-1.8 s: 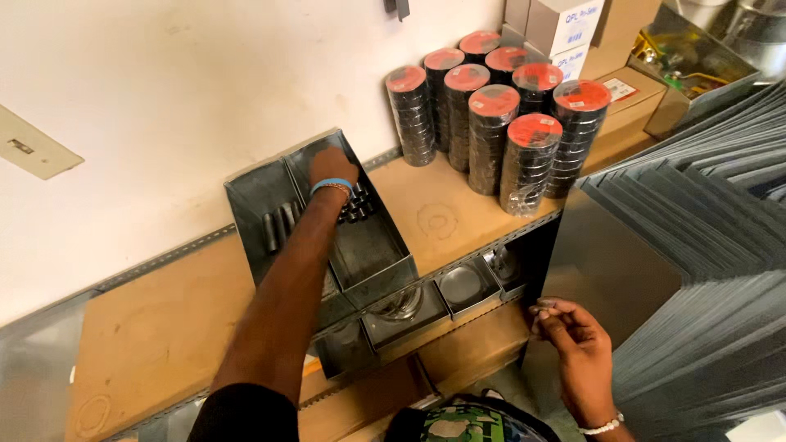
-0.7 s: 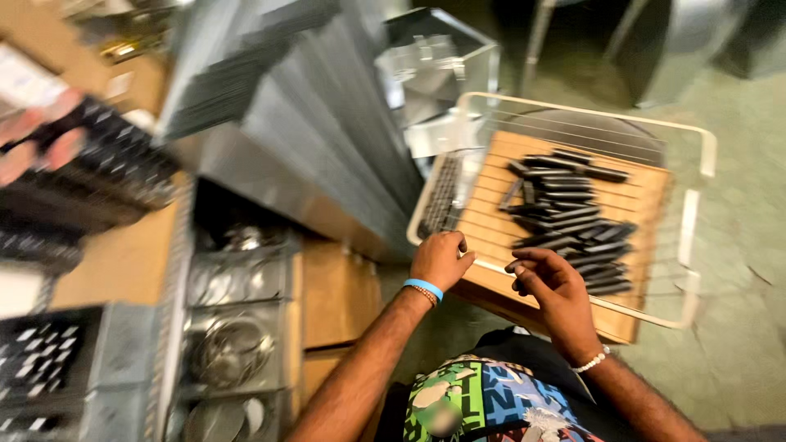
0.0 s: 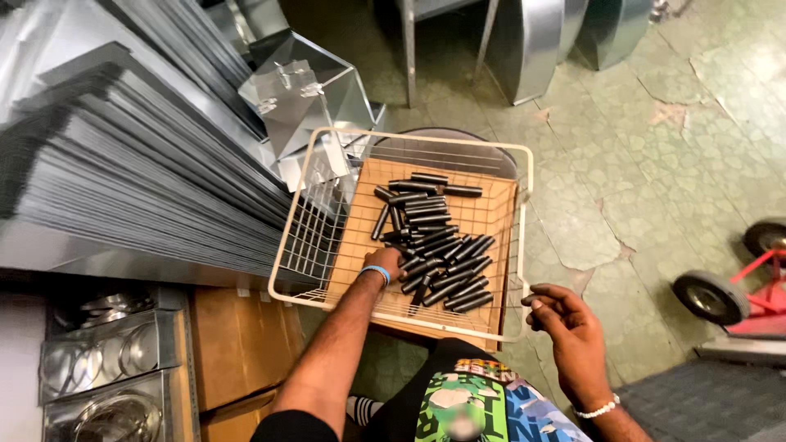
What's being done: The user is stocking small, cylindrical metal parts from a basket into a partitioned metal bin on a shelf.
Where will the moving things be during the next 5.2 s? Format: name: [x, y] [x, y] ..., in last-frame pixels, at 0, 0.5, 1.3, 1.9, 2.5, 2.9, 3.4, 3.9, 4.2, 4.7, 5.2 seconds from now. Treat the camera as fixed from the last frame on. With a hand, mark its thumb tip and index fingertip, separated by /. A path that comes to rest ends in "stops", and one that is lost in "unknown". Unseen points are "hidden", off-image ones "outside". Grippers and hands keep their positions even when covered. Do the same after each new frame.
black metal pipe nipple: hidden [257, 297] outside hidden hidden hidden hidden hidden hidden hidden hidden
black metal pipe nipple: hidden hidden hidden hidden hidden hidden [388, 250] [386, 263] [292, 274] outside outside
left hand: [407, 275]/[398, 268] [262, 298]/[253, 308] outside outside [224, 316]/[213, 315] [377, 288]/[370, 279] [391, 266]/[387, 265] [389, 253]/[385, 257] [295, 271]/[288, 287] outside outside
right hand: [536, 305]/[533, 290] [356, 298]/[351, 287] [97, 338]/[94, 334] [26, 340]/[24, 338] [265, 324]/[261, 308] [416, 299]/[417, 280] [521, 291]/[518, 276] [494, 294]/[494, 280] [354, 298]/[352, 283] [169, 359]/[164, 352] [31, 350]/[25, 351]

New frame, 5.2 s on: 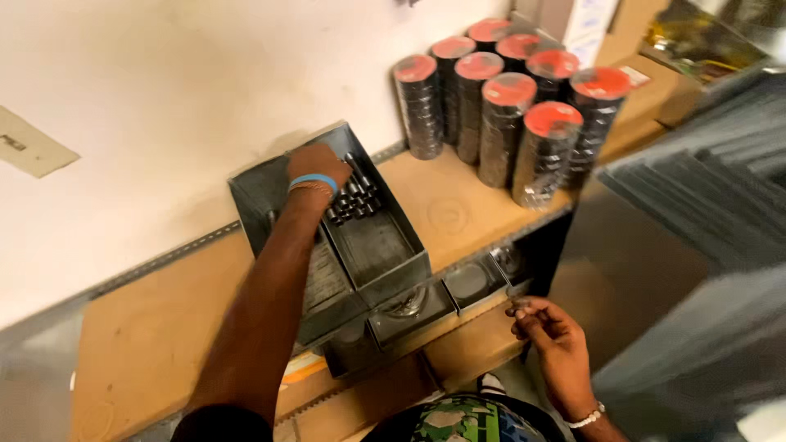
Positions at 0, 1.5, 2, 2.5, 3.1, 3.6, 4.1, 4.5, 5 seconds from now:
black metal pipe nipple: hidden outside outside outside [517, 370] [339, 175] [340, 167] hidden hidden
left hand: [344, 166]/[331, 175] outside outside outside [522, 358]/[493, 354] [353, 183]/[335, 190] [325, 165]/[324, 181] [399, 209]/[383, 234] outside
right hand: [523, 315]/[517, 306] outside outside outside outside [534, 386]/[535, 376] [524, 284]/[515, 280] [523, 313]/[517, 307] outside

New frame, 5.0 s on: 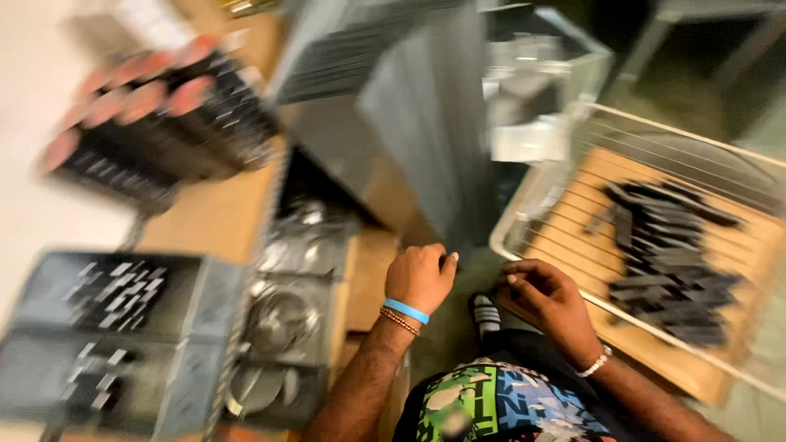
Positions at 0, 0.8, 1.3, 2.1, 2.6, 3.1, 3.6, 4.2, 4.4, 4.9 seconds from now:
black metal pipe nipple: [599, 220] [587, 219] [582, 227] [169, 309] [89, 287] hidden hidden hidden hidden hidden
left hand: [453, 257]/[437, 273] [573, 236]/[570, 232] [581, 235]/[568, 238] [193, 307]/[192, 330] [78, 294]/[87, 313] [65, 281]/[91, 316] [347, 269]/[341, 290] [591, 300]/[578, 295] [602, 289]/[601, 285] [615, 298]/[598, 280]
right hand: [510, 280]/[505, 274] outside outside [445, 280]/[438, 272] [329, 231]/[324, 232] [305, 219]/[302, 223] [422, 268]/[415, 262] [642, 320]/[634, 309] [735, 338]/[723, 325] outside

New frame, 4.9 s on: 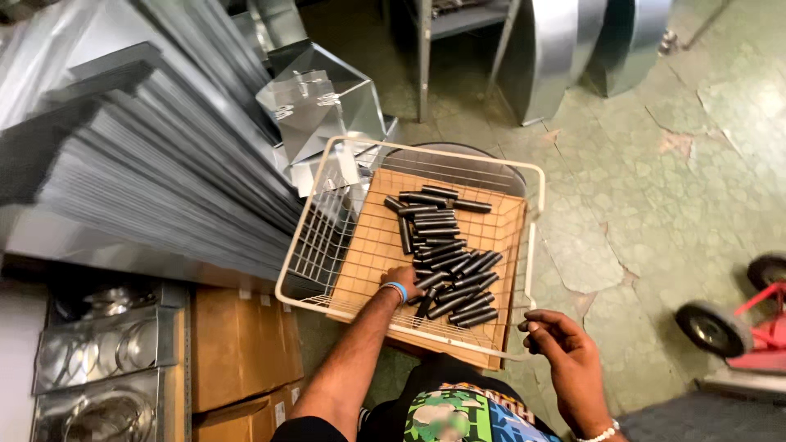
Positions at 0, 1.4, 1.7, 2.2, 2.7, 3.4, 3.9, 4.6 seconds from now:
black metal pipe nipple: [430, 281] outside outside hidden hidden hidden hidden hidden
left hand: [426, 296]/[414, 282] outside outside outside [252, 325]/[244, 311] [433, 274]/[422, 258] [425, 259]/[430, 250] [247, 301]/[242, 321]
right hand: [533, 327]/[528, 317] [81, 374]/[78, 377] [51, 370]/[49, 372] [101, 365]/[99, 365] [295, 346]/[293, 334] [509, 311]/[503, 300] [552, 307]/[546, 298] [350, 321]/[343, 313]

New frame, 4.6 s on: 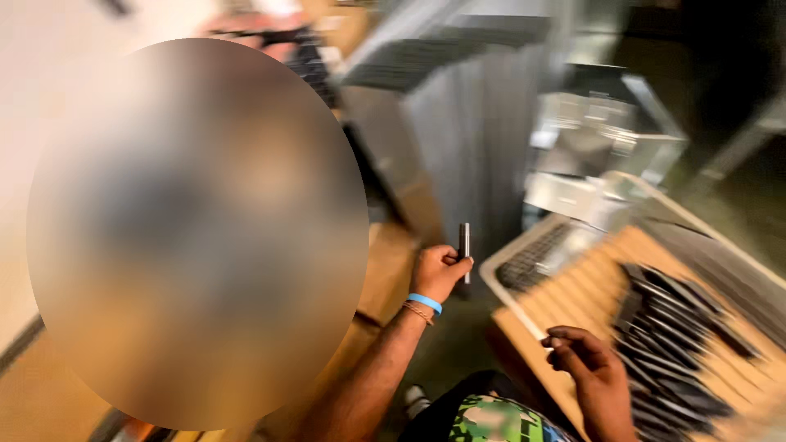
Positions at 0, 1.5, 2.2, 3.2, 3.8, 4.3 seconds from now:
black metal pipe nipple: [465, 252] [167, 164] hidden hidden hidden hidden
left hand: [471, 260]/[458, 272] [169, 159]/[164, 173] [202, 172]/[168, 145] [634, 339]/[644, 318] [650, 337]/[643, 325] [511, 308]/[505, 300]
right hand: [556, 345]/[550, 333] [382, 196]/[379, 198] [444, 286]/[442, 279] outside outside [520, 313]/[515, 294]

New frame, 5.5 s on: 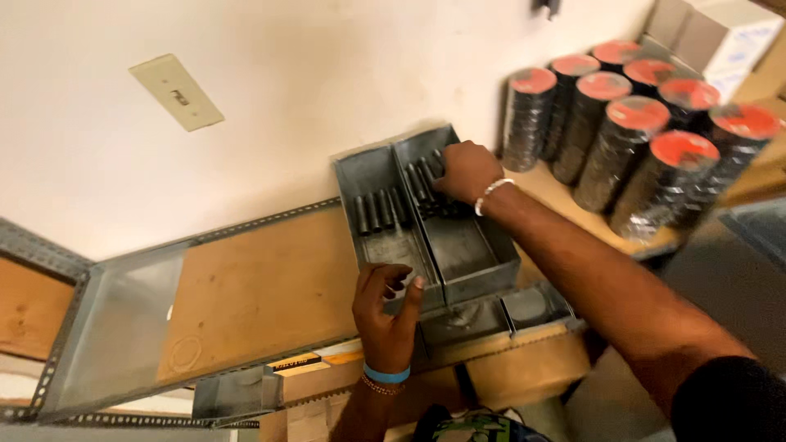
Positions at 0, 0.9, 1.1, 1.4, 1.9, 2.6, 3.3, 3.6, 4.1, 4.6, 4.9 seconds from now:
black metal pipe nipple: outside outside outside outside outside outside [513, 310] [394, 213] [377, 205] hidden hidden
left hand: [416, 278]/[413, 278] [589, 427]/[587, 387] outside outside outside outside [409, 368]/[403, 346] [340, 362]/[328, 343] [321, 366]/[312, 352] [471, 402]/[470, 380] outside
right hand: [439, 185]/[457, 171] outside outside outside outside outside [505, 283]/[532, 305] [384, 201]/[401, 193] [363, 184]/[382, 176] [724, 414]/[732, 394] outside

